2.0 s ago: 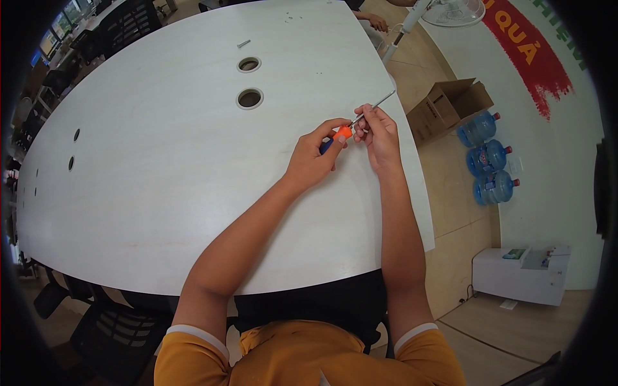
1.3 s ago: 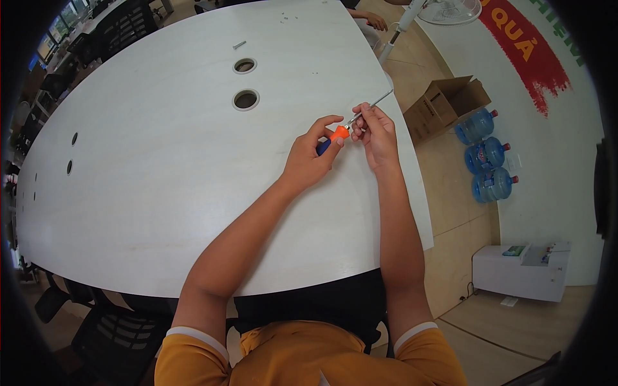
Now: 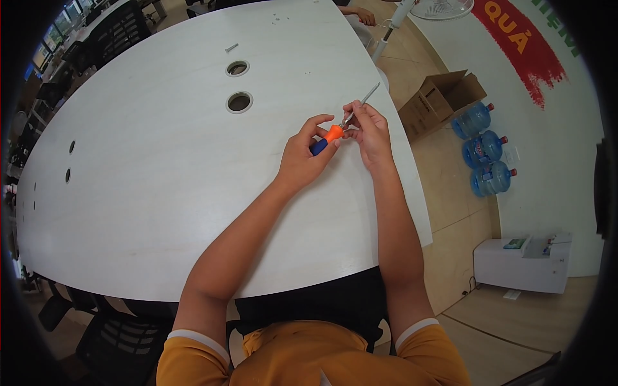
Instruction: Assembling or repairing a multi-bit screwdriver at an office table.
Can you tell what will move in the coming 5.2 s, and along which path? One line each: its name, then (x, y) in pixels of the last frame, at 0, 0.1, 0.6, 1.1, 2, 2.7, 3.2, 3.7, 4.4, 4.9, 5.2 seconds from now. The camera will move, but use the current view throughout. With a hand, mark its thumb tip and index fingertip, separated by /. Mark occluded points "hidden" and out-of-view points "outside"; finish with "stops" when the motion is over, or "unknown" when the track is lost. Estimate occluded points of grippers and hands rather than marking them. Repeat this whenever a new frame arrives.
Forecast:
orange and blue screwdriver handle: (326, 140) (327, 140) (327, 141) (325, 139) (323, 136) (314, 131) (309, 130) (303, 135) (303, 134) (312, 133) (319, 136)
metal screwdriver shaft: (361, 104) (361, 104) (359, 103) (353, 104) (352, 105) (337, 97) (319, 88) (317, 90) (318, 91) (331, 95) (345, 101)
left hand: (338, 144)/(331, 121) (338, 144)/(331, 121) (337, 145)/(331, 120) (335, 143)/(329, 118) (333, 138)/(326, 116) (322, 130)/(316, 108) (311, 124)/(308, 106) (329, 134)/(303, 104) (323, 128)/(312, 111) (325, 128)/(327, 131) (333, 134)/(330, 124)
right hand: (357, 102)/(345, 111) (357, 102)/(344, 109) (355, 102)/(341, 109) (344, 109)/(333, 113) (337, 113)/(330, 117) (331, 119)/(321, 119) (363, 102)/(363, 91) (389, 141)/(348, 84) (341, 130)/(332, 94) (331, 118)/(321, 116) (336, 114)/(331, 115)

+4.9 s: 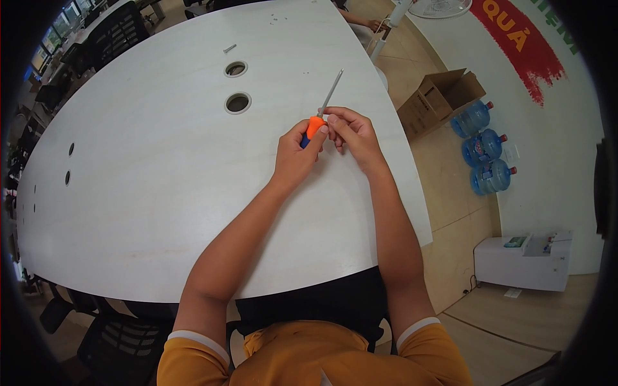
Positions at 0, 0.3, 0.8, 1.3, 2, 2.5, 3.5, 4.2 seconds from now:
orange and blue screwdriver handle: (311, 132) (318, 135) (318, 135) (314, 132) (315, 136) (314, 139) (323, 141) (322, 139)
metal screwdriver shaft: (330, 95) (344, 100) (361, 101) (352, 104) stops
left hand: (325, 128)/(326, 130) (332, 134)/(330, 123) (332, 135)/(330, 119) (326, 129)/(323, 114) (332, 129)/(330, 129) (331, 130)/(324, 151) (322, 123)/(328, 146) (322, 121)/(330, 141)
right hand: (330, 118)/(320, 116) (336, 114)/(330, 114) (361, 99)/(350, 102) (343, 109)/(339, 104) (338, 113)/(335, 106) (339, 117)/(333, 112) (345, 111)/(336, 114) (345, 110)/(337, 114)

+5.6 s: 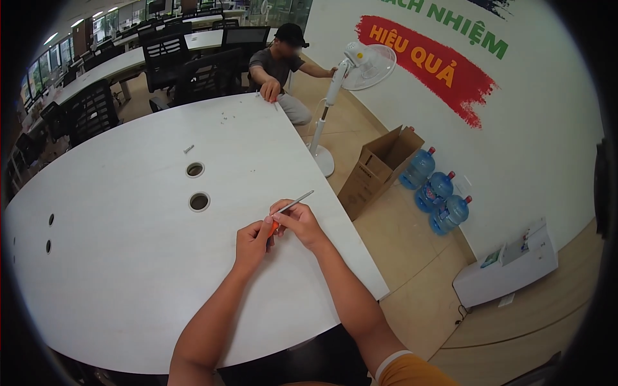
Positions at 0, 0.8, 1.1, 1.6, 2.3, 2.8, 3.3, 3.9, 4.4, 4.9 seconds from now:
orange and blue screwdriver handle: (273, 230) (263, 226) (263, 221) (255, 220) (256, 220) (256, 220) (258, 221) stops
metal screwdriver shaft: (293, 204) (293, 204) (291, 206) (282, 215) (283, 213) (287, 212) (290, 210) stops
left hand: (267, 217)/(276, 236) (271, 218)/(270, 222) (269, 219)/(267, 211) (258, 217)/(258, 207) (262, 215)/(262, 207) (262, 214)/(264, 208) stops
right hand: (275, 216)/(272, 216) (276, 208)/(272, 208) (275, 208)/(271, 206) (272, 212)/(266, 207) (272, 213)/(265, 207) (276, 208)/(270, 207) (284, 201)/(275, 205) (281, 204)/(275, 205) (278, 209)/(275, 207) (278, 210)/(273, 207)

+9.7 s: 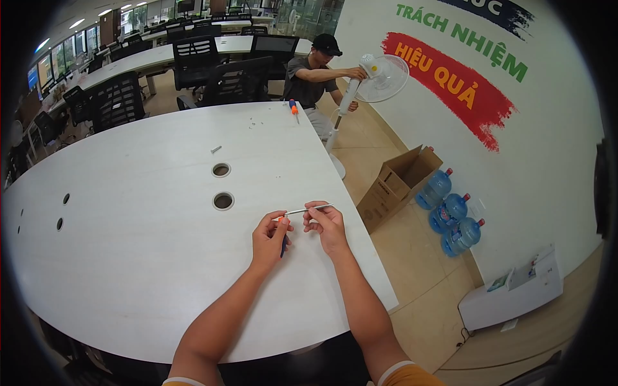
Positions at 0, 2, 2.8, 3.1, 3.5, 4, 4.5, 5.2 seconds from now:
metal screwdriver shaft: (308, 209) (319, 208) (310, 206) (314, 207) (309, 212) (310, 222) (311, 233) (306, 227)
right hand: (311, 209)/(307, 206) (314, 206)/(308, 201) (319, 204)/(304, 201) (330, 202)/(309, 201) (318, 206)/(307, 200) (313, 210)/(310, 198) (306, 211)/(300, 209) (315, 206)/(310, 207)

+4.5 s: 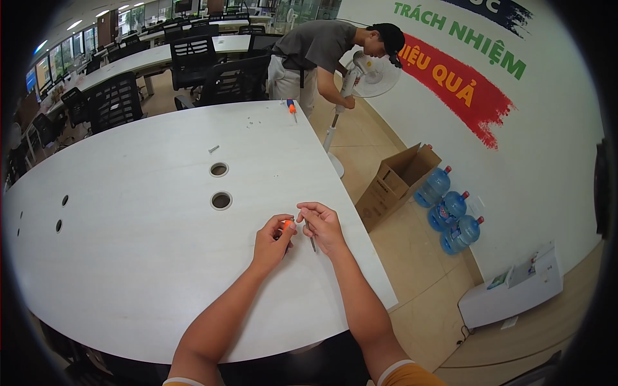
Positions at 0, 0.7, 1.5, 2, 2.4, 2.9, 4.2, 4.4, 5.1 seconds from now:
orange and blue screwdriver handle: (287, 228) (288, 229) (293, 236) (304, 228) (298, 229) (306, 227) (290, 234) (290, 234) (285, 236)
metal screwdriver shaft: (309, 232) (304, 226) (298, 217) (317, 207) (322, 188) (330, 201) (313, 204) (313, 203) (301, 206)
left hand: (293, 225)/(293, 219) (295, 226)/(294, 219) (290, 220)/(297, 222) (298, 218)/(303, 220) (296, 217)/(302, 219) (304, 221)/(308, 222) (301, 233)/(299, 222) (302, 235)/(299, 223) (294, 232)/(291, 221)
right hand: (304, 209)/(297, 208) (312, 205)/(308, 206) (311, 207)/(308, 207) (314, 207)/(313, 206) (334, 197)/(331, 194) (327, 201)/(321, 198) (311, 202)/(305, 200) (310, 202)/(304, 200) (291, 212)/(291, 221)

